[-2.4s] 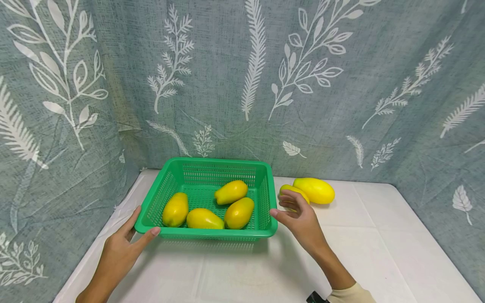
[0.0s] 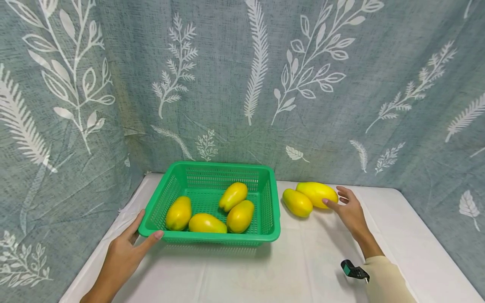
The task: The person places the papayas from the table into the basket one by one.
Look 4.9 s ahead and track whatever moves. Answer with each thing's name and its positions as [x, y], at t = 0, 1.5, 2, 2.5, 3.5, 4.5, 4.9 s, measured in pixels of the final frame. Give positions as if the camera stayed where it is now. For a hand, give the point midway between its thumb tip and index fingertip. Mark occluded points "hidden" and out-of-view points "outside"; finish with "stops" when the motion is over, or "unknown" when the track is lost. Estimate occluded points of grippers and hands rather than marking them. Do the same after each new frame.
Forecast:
large yellow papaya: [318, 194] [318, 196] [322, 198] [322, 194] [302, 188] [269, 200] [242, 219]
right hand: [318, 191] [312, 194] [317, 195] [316, 192] [298, 186] [265, 198] [263, 198]

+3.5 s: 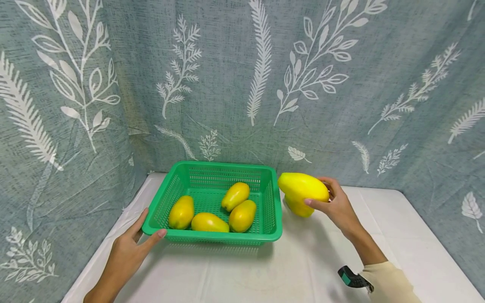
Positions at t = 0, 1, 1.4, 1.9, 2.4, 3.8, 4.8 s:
large yellow papaya: [304, 189] [272, 200] [245, 219] stops
right hand: [300, 186] [268, 198] [265, 199] [267, 198] [272, 197] [291, 190] [291, 195]

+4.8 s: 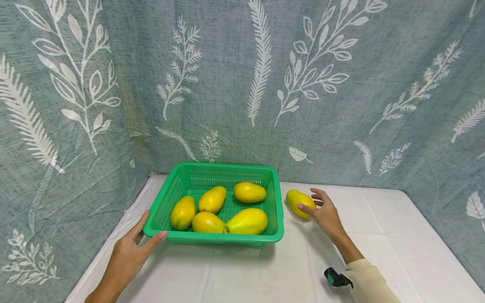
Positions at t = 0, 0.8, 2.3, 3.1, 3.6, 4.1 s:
small yellow-green papaya: [300, 204] [300, 203] [303, 197] [291, 192] [276, 192] [259, 200]
right hand: [293, 195] [291, 199] [295, 193] [283, 189] [270, 188] [265, 189]

